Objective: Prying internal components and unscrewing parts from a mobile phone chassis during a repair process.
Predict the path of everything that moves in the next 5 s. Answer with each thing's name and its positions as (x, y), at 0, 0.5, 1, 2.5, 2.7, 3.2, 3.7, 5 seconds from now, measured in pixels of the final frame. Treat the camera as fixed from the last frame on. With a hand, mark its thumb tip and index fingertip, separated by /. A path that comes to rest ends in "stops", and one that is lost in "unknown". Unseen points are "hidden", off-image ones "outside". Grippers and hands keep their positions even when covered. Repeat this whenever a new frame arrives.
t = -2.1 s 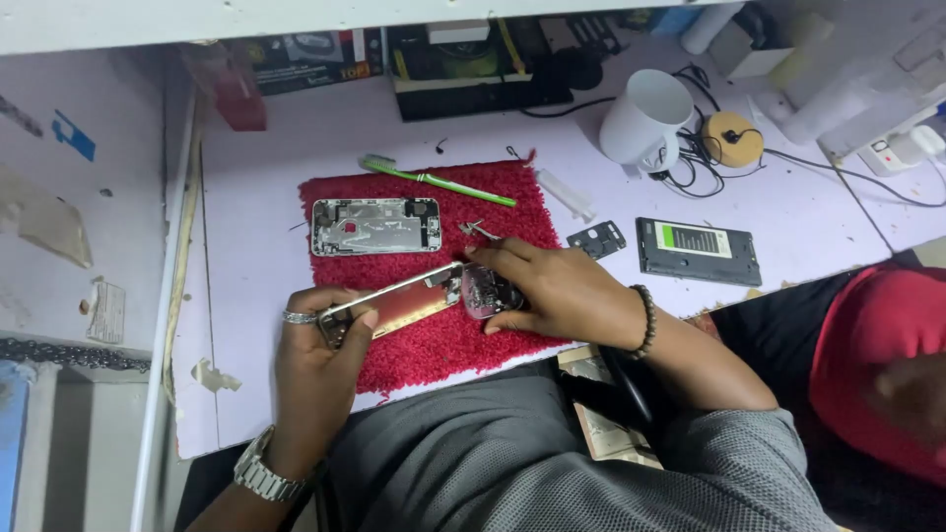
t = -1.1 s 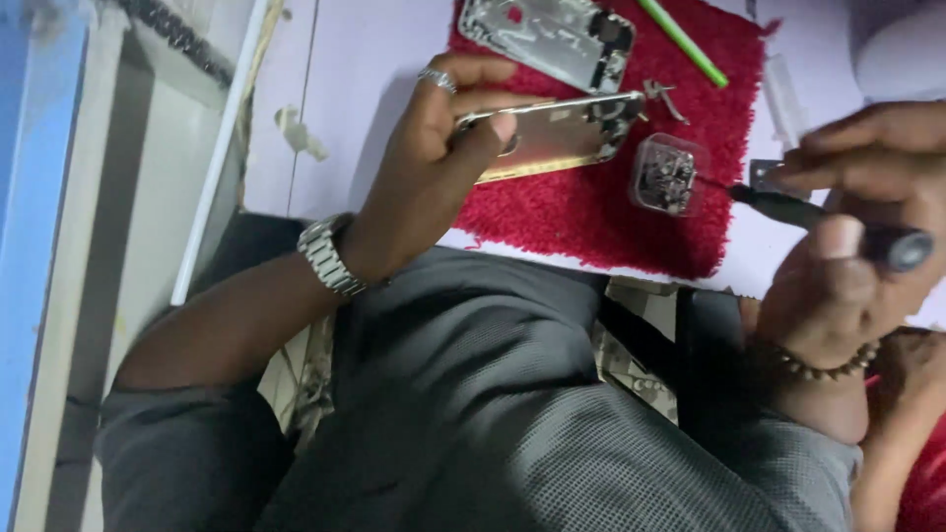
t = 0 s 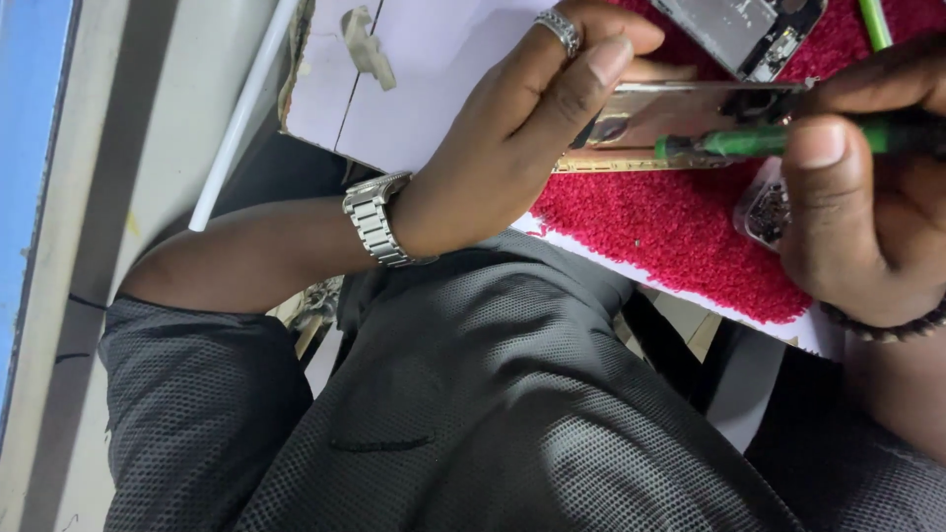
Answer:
gold phone chassis: (680, 124) (671, 123) (668, 138) (664, 71) (647, 108) (661, 137) (620, 135) (680, 149)
green and black screwdriver: (769, 142) (778, 141) hidden hidden outside hidden hidden (884, 188)
left hand: (607, 59)/(656, 39) (605, 63)/(651, 22) (623, 120)/(655, 12) (618, 100)/(611, 63) (631, 123)/(614, 108) (623, 141)/(604, 145) (610, 149)/(591, 139) (641, 137)/(651, 113)
right hand: (824, 124)/(836, 93) (861, 111)/(843, 108) (794, 120)/(848, 43) (759, 149)/(791, 80) outside unknown

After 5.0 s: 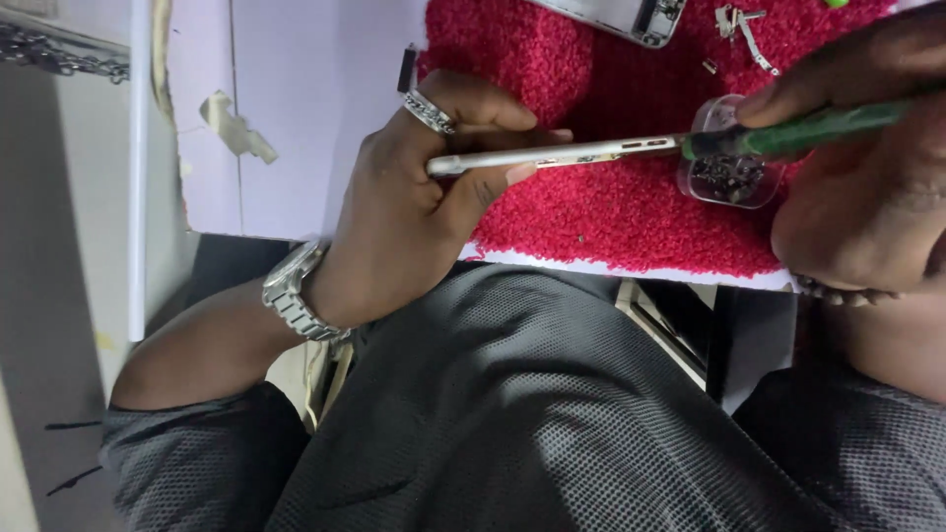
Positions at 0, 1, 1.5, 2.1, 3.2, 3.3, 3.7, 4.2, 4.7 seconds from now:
gold phone chassis: (562, 154) (497, 81) (535, 116) (547, 137) (556, 131) (557, 130) (554, 123) stops
green and black screwdriver: (798, 134) (850, 103) (836, 112) (717, 137) (724, 111) (724, 119) (721, 127) (726, 110) (733, 109)
left hand: (517, 153)/(519, 125) (472, 110)/(406, 1) (494, 132)/(444, 13) (497, 141)/(498, 113) (491, 138)/(494, 104) (490, 136)/(493, 102) (492, 133)/(481, 85) (497, 132)/(483, 82) (500, 131)/(486, 84)
right hand: (883, 128)/(819, 65) outside outside/(893, 43) (832, 164)/(865, 92) (763, 99)/(781, 30) (733, 108)/(784, 48) (766, 116)/(788, 56) (741, 112)/(805, 11) (746, 120)/(785, 32)

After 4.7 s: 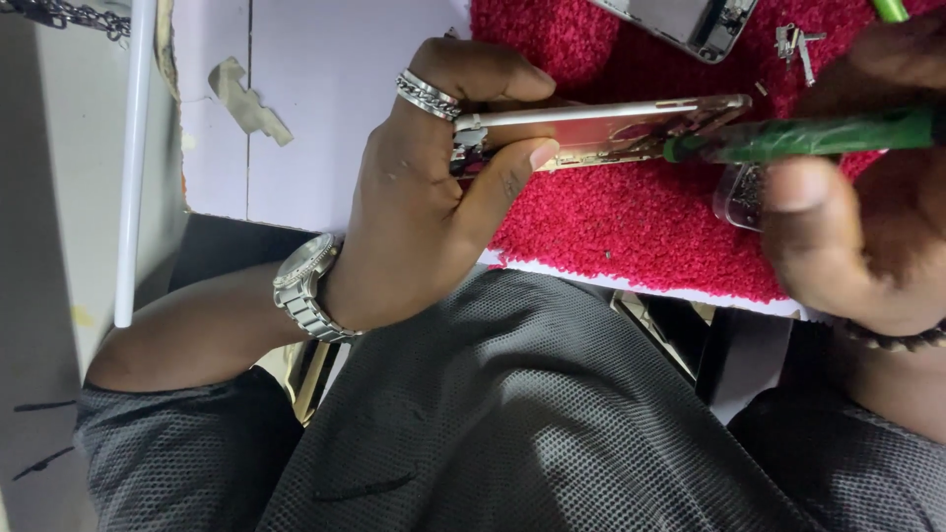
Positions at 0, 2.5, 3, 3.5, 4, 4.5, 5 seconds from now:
gold phone chassis: (603, 132) (619, 188) (619, 188) (610, 186) (635, 190) (639, 188) (623, 183)
green and black screwdriver: (783, 139) hidden hidden (822, 186) (795, 303) (709, 338) (620, 349)
clear plastic screw container: (746, 189) (805, 174) (778, 183) stops
left hand: (541, 140)/(531, 87) (778, 271)/(865, 234) (743, 245)/(781, 210) (600, 236)/(646, 127) (653, 219)/(701, 185) (631, 203)/(675, 160) (545, 200)/(635, 133)

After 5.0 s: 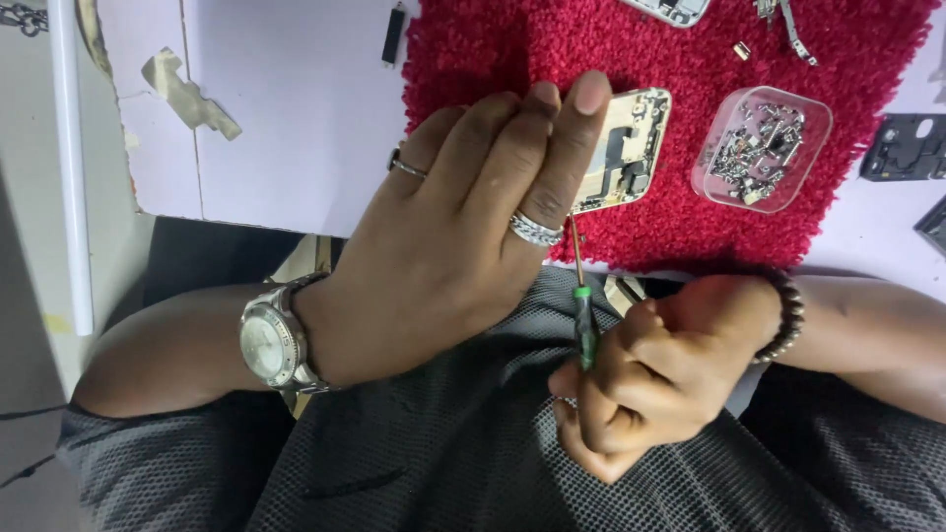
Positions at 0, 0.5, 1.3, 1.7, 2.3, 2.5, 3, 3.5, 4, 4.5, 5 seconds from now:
gold phone chassis: (576, 157) (589, 171) (603, 164) (609, 166) (586, 162) (577, 154) (575, 152) (579, 149) (582, 156) (565, 153) (518, 146)
green and black screwdriver: (587, 334) (707, 342) hidden hidden hidden hidden hidden hidden hidden hidden hidden
left hand: (499, 179)/(581, 100) (604, 183)/(619, 137) (554, 156)/(611, 111) (569, 169)/(618, 126) (584, 204)/(610, 142) (575, 203)/(601, 137) (578, 213)/(597, 137) (582, 209)/(599, 134) (536, 171)/(589, 110) (511, 170)/(573, 90) (478, 162)/(433, 29)
right hand: (556, 388)/(568, 402) (737, 469)/(774, 500) (822, 155)/(808, 152) (694, 162)/(714, 137) (711, 252)/(625, 183) (724, 276)/(631, 198) (713, 291)/(641, 208) (722, 282)/(643, 210) (699, 312)/(661, 248) (663, 317)/(630, 245) (668, 318)/(630, 243)

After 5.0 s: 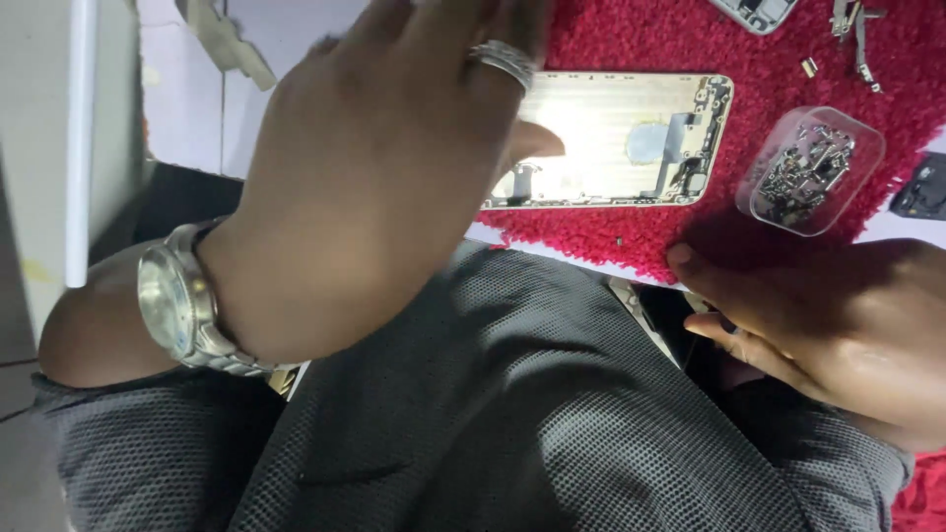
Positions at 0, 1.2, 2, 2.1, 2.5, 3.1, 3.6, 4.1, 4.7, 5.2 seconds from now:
gold phone chassis: (599, 140) (593, 165) (588, 173) (588, 174) (592, 177) (589, 176) (587, 177) (582, 175) (571, 169) (592, 151)
green and black screwdriver: hidden (824, 337) (753, 330) (752, 330) (761, 338) (749, 320) (750, 319) (750, 316) (722, 277) (767, 249)
left hand: (544, 153)/(539, 1) (521, 147)/(579, 73) (500, 176)/(572, 86) (502, 176)/(573, 85) (500, 172)/(579, 91) (498, 170)/(577, 91) (488, 174)/(573, 90) (505, 170)/(566, 88) (550, 107)/(500, 160) (455, 116)/(587, 52)
right hand: (706, 334)/(679, 255) (805, 373)/(778, 297) (738, 356)/(748, 333) (804, 385)/(763, 331) (792, 364)/(738, 303) (752, 373)/(768, 328) (746, 343)/(804, 340) (743, 381)/(757, 274) (752, 289)/(758, 267) (743, 280)/(845, 276)

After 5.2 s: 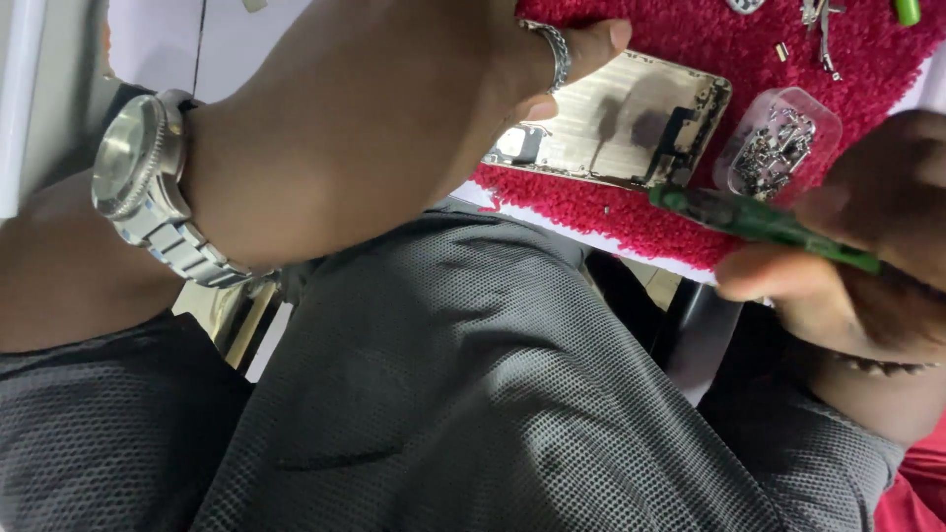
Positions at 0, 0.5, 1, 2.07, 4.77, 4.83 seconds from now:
gold phone chassis: (606, 115) (607, 113) (603, 109) (697, 119) hidden hidden
left hand: (475, 74)/(608, 17) (500, 72)/(612, 10) (571, 66)/(589, 8) (714, 136)/(718, 90) (708, 122)/(702, 120) (731, 121)/(721, 116)
right hand: (731, 252)/(824, 243) (778, 248)/(839, 231) (756, 232)/(824, 217) unknown

